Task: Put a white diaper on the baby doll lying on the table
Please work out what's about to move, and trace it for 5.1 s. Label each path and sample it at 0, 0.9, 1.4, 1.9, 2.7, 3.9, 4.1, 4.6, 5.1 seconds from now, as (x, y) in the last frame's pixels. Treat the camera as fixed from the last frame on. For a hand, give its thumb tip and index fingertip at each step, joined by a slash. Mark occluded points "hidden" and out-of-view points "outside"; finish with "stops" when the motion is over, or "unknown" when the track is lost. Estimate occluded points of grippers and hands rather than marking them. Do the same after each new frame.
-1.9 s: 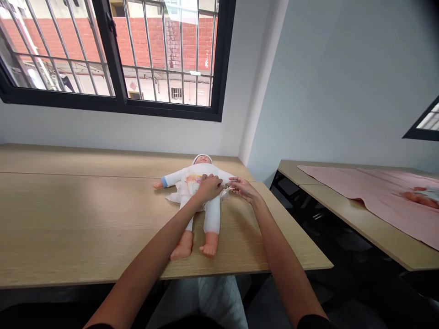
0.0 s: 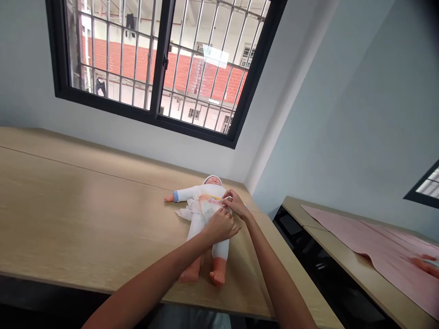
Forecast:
left hand: (241, 229)/(231, 223) (220, 203)/(221, 201) (194, 214)/(188, 216) unknown
right hand: (224, 203)/(225, 198) (232, 203)/(230, 198) (230, 207)/(226, 201) (227, 206)/(224, 202) (204, 200)/(202, 198) (206, 199)/(208, 196) (206, 200)/(208, 200) (212, 196)/(213, 197) (217, 197)/(221, 195)

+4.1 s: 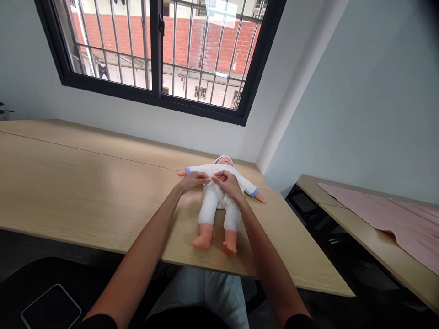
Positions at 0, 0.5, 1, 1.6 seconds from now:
left hand: (211, 181)/(210, 184) (209, 176)/(206, 181) (217, 176)/(217, 174) (217, 178)/(222, 175)
right hand: (213, 177)/(215, 177) (219, 173)/(221, 175) (224, 175)/(229, 173) (227, 177)/(230, 172)

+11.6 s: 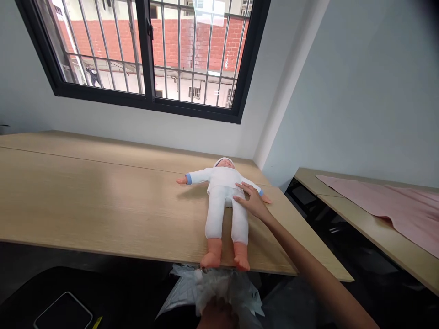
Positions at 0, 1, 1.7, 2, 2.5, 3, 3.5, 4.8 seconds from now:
baby doll in white outfit: (226, 196) (226, 196) (226, 196) (226, 196) (226, 196) (226, 196) (226, 196) (226, 178)
white diaper with orange print: (223, 291) (222, 291) (222, 291) (222, 292) (245, 315) (235, 284) (241, 263) (278, 247)
left hand: (231, 325)/(230, 323) (230, 323)/(230, 322) (239, 323)/outside (242, 324)/outside (229, 306)/(228, 315) (207, 291)/(207, 262) (213, 224)/(226, 229) (219, 171)/(243, 183)
right hand: (235, 197)/(236, 185) (238, 191)/(232, 193) (224, 185)/(221, 184) (225, 187)/(222, 186) outside/(224, 297) (253, 280)/(240, 275) (262, 262)/(257, 255) (277, 274)/(265, 249)

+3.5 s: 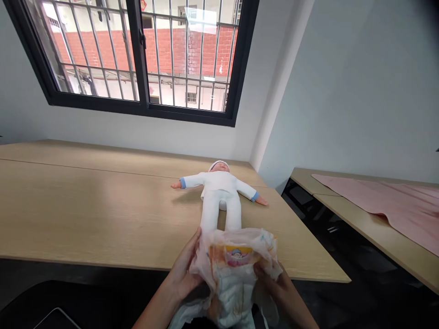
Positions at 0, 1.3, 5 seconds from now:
baby doll in white outfit: (221, 197) (219, 182) (223, 198)
white diaper with orange print: (235, 270) (272, 251) (216, 219)
left hand: (205, 230)/(219, 235) (208, 176)/(232, 187) (222, 251)/(227, 244)
right hand: (255, 267)/(252, 259) (272, 279)/(259, 253) (226, 242)/(211, 232)

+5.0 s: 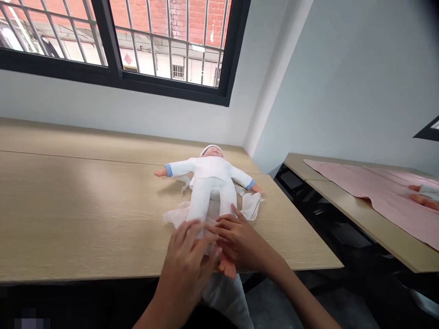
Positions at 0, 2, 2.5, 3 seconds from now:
white diaper with orange print: (209, 218) (231, 223) (232, 200) (220, 173)
left hand: (218, 258)/(223, 248) (212, 220)/(219, 212) (219, 188)/(219, 192) (212, 159)/(211, 166)

